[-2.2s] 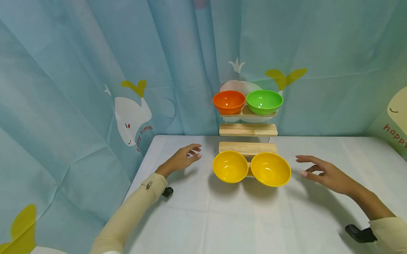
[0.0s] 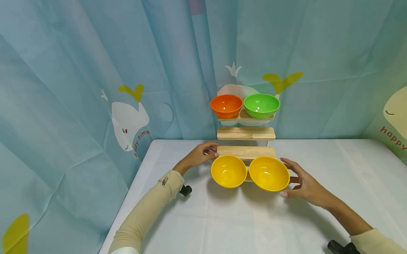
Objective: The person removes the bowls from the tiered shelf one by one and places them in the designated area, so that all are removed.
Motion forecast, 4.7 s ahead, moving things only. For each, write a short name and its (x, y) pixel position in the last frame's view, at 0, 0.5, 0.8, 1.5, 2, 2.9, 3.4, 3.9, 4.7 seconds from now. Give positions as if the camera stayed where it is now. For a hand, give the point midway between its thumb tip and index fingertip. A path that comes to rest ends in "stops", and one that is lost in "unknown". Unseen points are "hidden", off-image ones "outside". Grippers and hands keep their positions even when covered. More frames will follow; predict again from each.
yellow plastic bowl: (270, 174) (270, 174) (270, 174) (269, 174) (270, 173) (272, 174) (274, 176) (273, 188) (263, 204)
right hand: (288, 175) (286, 175) (285, 175) (281, 174) (281, 174) (284, 175) (286, 177) (286, 187) (277, 202)

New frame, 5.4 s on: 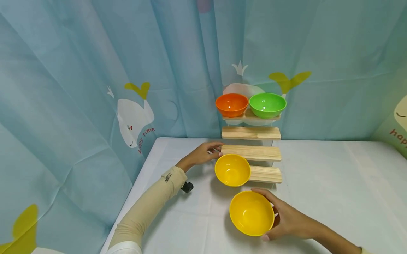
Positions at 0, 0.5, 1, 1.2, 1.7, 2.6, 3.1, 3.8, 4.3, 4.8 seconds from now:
yellow plastic bowl: (252, 213) (240, 217) (229, 218) (226, 218) (217, 217) (203, 216) (200, 215) stops
right hand: (266, 210) (253, 212) (241, 214) (239, 215) (229, 213) (215, 212) (212, 212) (212, 212) (214, 212) (221, 213)

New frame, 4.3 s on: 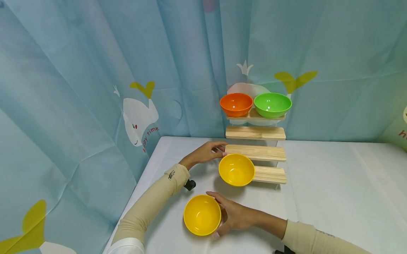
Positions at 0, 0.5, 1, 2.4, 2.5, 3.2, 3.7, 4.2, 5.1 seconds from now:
right hand: (218, 211) (225, 212) (239, 215) (271, 177) (269, 175) (256, 171) (252, 170) (249, 170) (248, 170)

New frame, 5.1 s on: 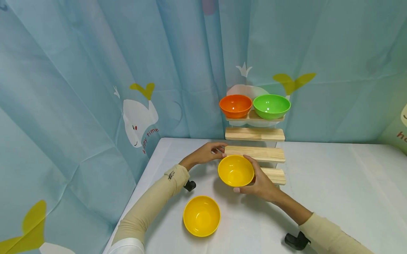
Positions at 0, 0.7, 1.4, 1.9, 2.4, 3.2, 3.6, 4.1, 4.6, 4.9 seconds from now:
yellow plastic bowl: (236, 171) (240, 173) (243, 180) (246, 184) (247, 191) (247, 204) (246, 209) (245, 215) (243, 218) (243, 218)
right hand: (247, 171) (251, 174) (255, 180) (258, 184) (259, 192) (260, 203) (259, 208) (257, 213) stops

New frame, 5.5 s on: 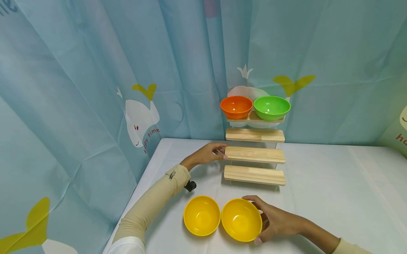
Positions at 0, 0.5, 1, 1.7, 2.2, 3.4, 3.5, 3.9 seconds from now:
right hand: (256, 217) (256, 217) (256, 217) (269, 204) (286, 173) (301, 113) (301, 110) (295, 103)

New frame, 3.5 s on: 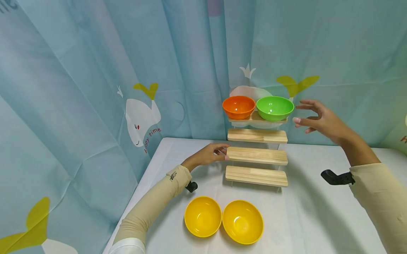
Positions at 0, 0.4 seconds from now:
right hand: (304, 111) (298, 103)

